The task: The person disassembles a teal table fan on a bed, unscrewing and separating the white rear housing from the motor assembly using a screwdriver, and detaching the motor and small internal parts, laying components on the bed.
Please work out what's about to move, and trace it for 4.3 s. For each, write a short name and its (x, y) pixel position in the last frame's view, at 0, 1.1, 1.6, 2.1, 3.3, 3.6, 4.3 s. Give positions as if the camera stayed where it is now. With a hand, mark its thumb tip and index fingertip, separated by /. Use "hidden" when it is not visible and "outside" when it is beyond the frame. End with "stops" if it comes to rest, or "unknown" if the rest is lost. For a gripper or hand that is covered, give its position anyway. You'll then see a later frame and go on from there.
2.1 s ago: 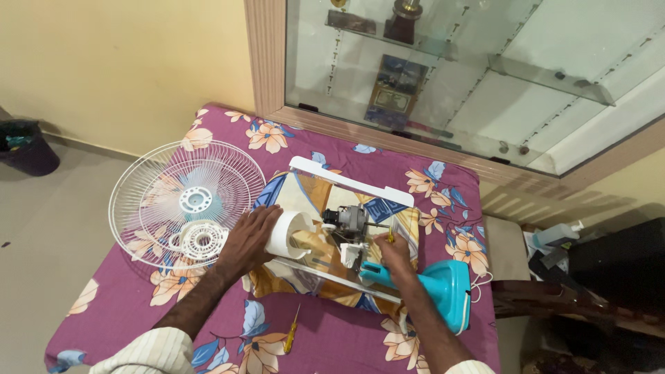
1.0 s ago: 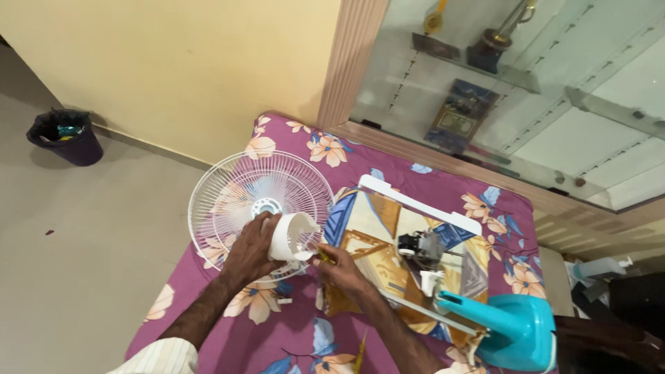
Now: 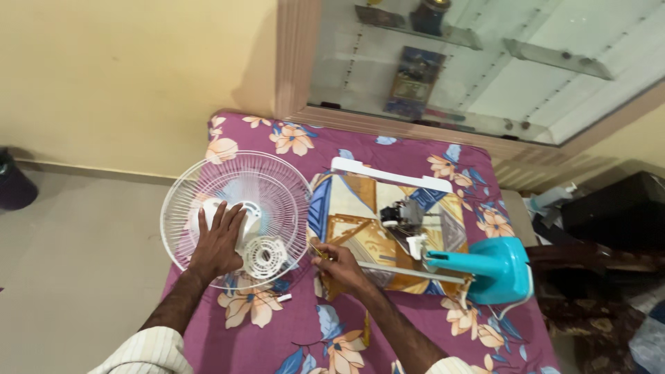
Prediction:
fan motor assembly: (405, 218) (407, 223) (408, 219) (386, 225) (374, 236) stops
yellow-handled screwdriver: (321, 252) (425, 263) (442, 263) (431, 253) (385, 277) (382, 274) (377, 276)
left hand: (233, 256)/(243, 209) (389, 243)/(395, 213) (421, 236)/(392, 211) (397, 224)/(366, 220) (363, 271)/(351, 218) stops
right hand: (313, 262)/(312, 250) (426, 266)/(421, 267) (433, 276)/(447, 249) (432, 256)/(443, 242) (386, 277)/(378, 272) (389, 277)/(376, 280) (382, 277)/(371, 280)

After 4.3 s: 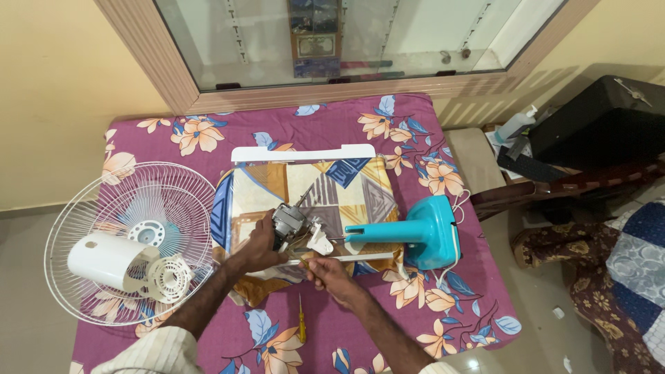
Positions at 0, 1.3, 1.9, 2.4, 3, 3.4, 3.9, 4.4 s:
yellow-handled screwdriver: (306, 263) (318, 263) (314, 258) (313, 257) (314, 252) (322, 257) stops
left hand: (286, 258)/(271, 209) (287, 258)/(266, 209) (289, 254)/(265, 207) (292, 253)/(266, 207) (293, 251)/(266, 206) (293, 253)/(266, 207) (294, 252)/(267, 207) (304, 252)/(267, 208)
right hand: (310, 263)/(301, 268) (307, 264)/(311, 257) (311, 258)/(313, 254) (315, 254)/(314, 271) (317, 253)/(318, 265) (314, 262)/(317, 255) (318, 251)/(319, 262) (317, 261)/(317, 253)

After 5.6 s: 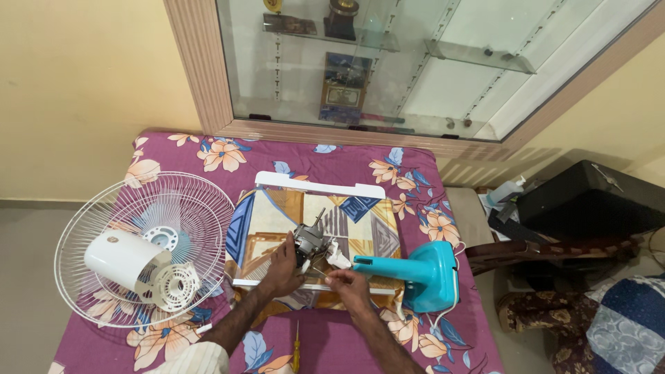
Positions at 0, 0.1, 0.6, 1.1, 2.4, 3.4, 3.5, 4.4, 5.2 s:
yellow-handled screwdriver: (324, 274) (327, 275) (328, 276) (332, 283) (334, 267) (336, 269) (338, 268) (313, 280) (300, 285)
left hand: (303, 278)/(288, 232) (305, 277)/(287, 231) (306, 278)/(287, 232) (306, 277)/(288, 231) (313, 276)/(286, 233) (303, 275)/(293, 225) (304, 272)/(295, 223) (293, 284)/(293, 278) (287, 285)/(287, 282)
right hand: (327, 282)/(329, 277) (326, 284)/(330, 275) (325, 283)/(327, 274) (324, 282)/(327, 283) (315, 269)/(319, 266) (318, 274)/(319, 265) (319, 272)/(319, 263) (304, 280)/(307, 271) (306, 286)/(307, 282)

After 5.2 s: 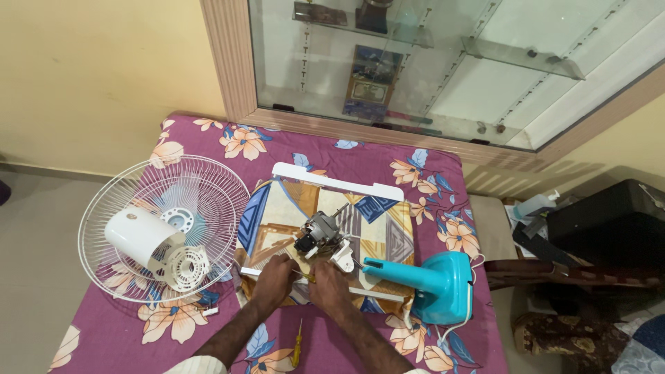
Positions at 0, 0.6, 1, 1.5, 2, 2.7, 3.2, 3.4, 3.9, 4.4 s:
yellow-handled screwdriver: (309, 276) (305, 272) (307, 277) (314, 266) (287, 263) (234, 278) (229, 292) (225, 298) (236, 293) (238, 299)
left hand: (295, 276)/(295, 272) (295, 277)/(290, 268) (293, 278)/(292, 275) (291, 262)/(295, 274) (266, 268)/(270, 273) (220, 284)/(219, 289) (221, 302)/(222, 299) (221, 298)/(224, 295) (227, 298)/(228, 295) (216, 307)/(219, 301)
right hand: (314, 279)/(315, 274) (308, 280)/(313, 269) (311, 284)/(313, 273) (297, 273)/(296, 269) (272, 274)/(273, 259) (217, 290)/(221, 281) (218, 304)/(217, 294) (226, 302)/(216, 280) (220, 306)/(224, 286) (228, 315)/(228, 296)

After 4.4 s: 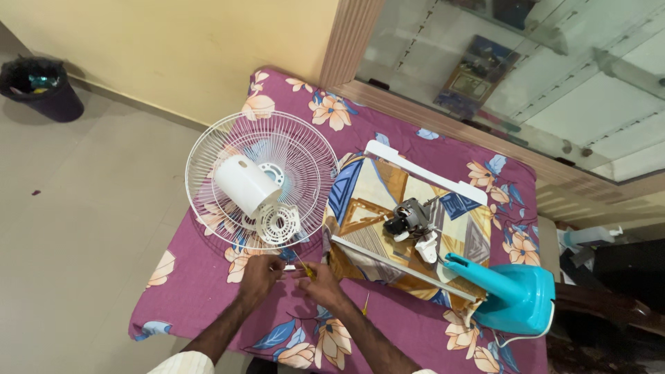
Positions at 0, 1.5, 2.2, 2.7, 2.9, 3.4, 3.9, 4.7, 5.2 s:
fan motor assembly: (409, 219) (409, 219) (416, 227) (408, 233) (407, 233) (410, 230) (437, 221) (441, 226) (445, 222)
yellow-handled screwdriver: (308, 269) (402, 276) (428, 270) (423, 274) (426, 273) (447, 257) (445, 263) (440, 254) (440, 239)
left hand: (281, 272)/(284, 266) (377, 254)/(366, 214) (393, 246)/(385, 222) (392, 254)/(381, 235) (398, 258)/(385, 237) (408, 246)/(388, 229) (429, 232)/(408, 216) (443, 225)/(421, 213) (453, 229)/(425, 203)
right hand: (299, 283)/(297, 264) (394, 273)/(388, 269) (415, 271)/(435, 257) (414, 274)/(423, 257) (417, 267)/(422, 255) (429, 253)/(433, 248) (425, 261)/(445, 248) (417, 256)/(448, 229) (417, 238)/(428, 221)

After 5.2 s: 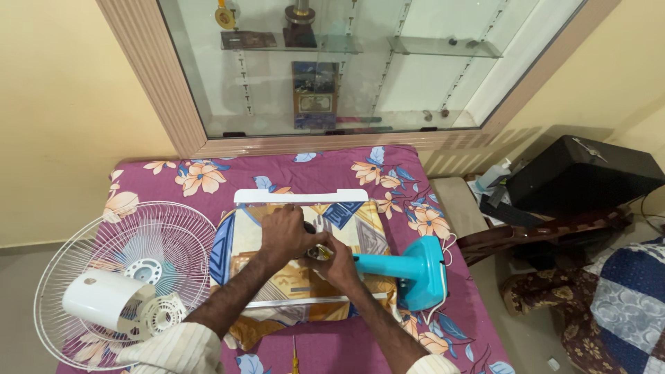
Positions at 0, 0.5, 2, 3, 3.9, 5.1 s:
fan motor assembly: (310, 237) (303, 240) (285, 260) (283, 253) stops
yellow-handled screwdriver: (323, 251) (327, 252) hidden (351, 281) (364, 272) (351, 255)
teal fan base: (414, 270) (414, 270) (414, 270) (410, 271) (412, 270) (410, 257)
left hand: (328, 238)/(296, 224) (300, 263)/(297, 224) (288, 248)/(277, 266) (307, 293)/(319, 253) (326, 270)/(324, 264) (325, 263)/(321, 259)
right hand: (299, 262)/(308, 239) (319, 271)/(316, 250) (329, 283)/(327, 276) (349, 277)/(354, 270) (354, 277)/(360, 253) (354, 274)/(345, 253)

